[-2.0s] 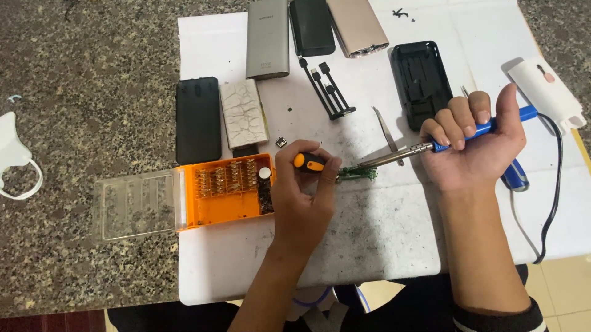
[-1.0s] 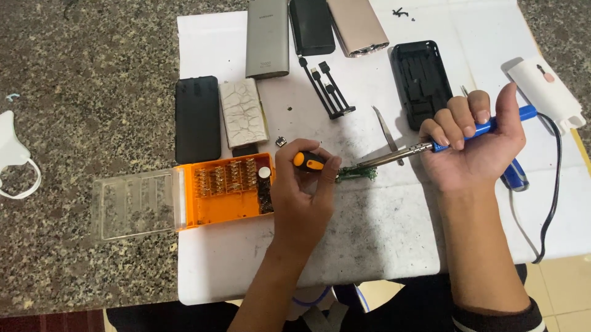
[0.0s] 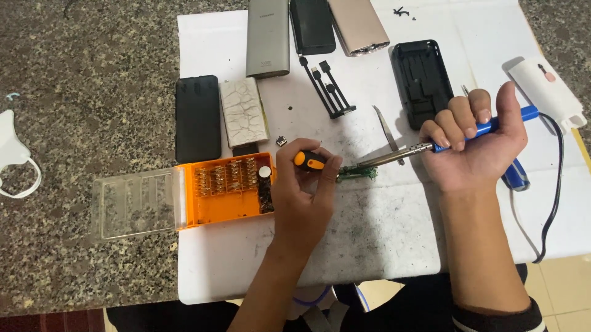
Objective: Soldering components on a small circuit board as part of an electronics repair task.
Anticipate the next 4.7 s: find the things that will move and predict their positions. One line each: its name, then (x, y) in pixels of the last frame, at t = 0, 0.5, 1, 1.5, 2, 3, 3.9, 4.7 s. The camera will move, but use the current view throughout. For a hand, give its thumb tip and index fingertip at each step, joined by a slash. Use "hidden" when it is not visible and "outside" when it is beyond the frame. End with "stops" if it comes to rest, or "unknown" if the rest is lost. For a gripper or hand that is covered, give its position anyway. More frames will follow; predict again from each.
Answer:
right hand: (504, 85)/(484, 125) (504, 87)/(484, 126) (502, 87)/(484, 125) (499, 87)/(482, 126) (498, 88)/(482, 127) (495, 90)/(479, 127) stops

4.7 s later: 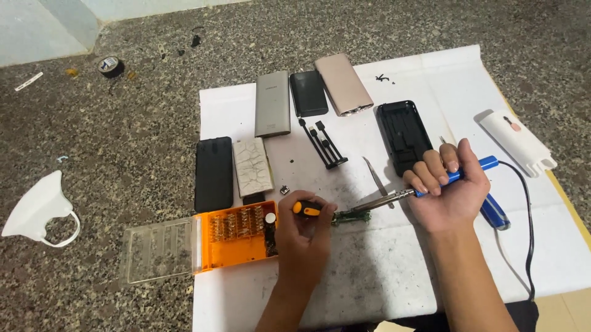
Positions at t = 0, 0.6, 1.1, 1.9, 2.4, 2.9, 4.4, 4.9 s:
right hand: (461, 141)/(454, 173) (461, 141)/(454, 172) (460, 141)/(453, 172) (461, 140)/(454, 171) (463, 139)/(454, 172) (463, 140)/(454, 172) (484, 141)/(456, 174) (486, 142)/(455, 176)

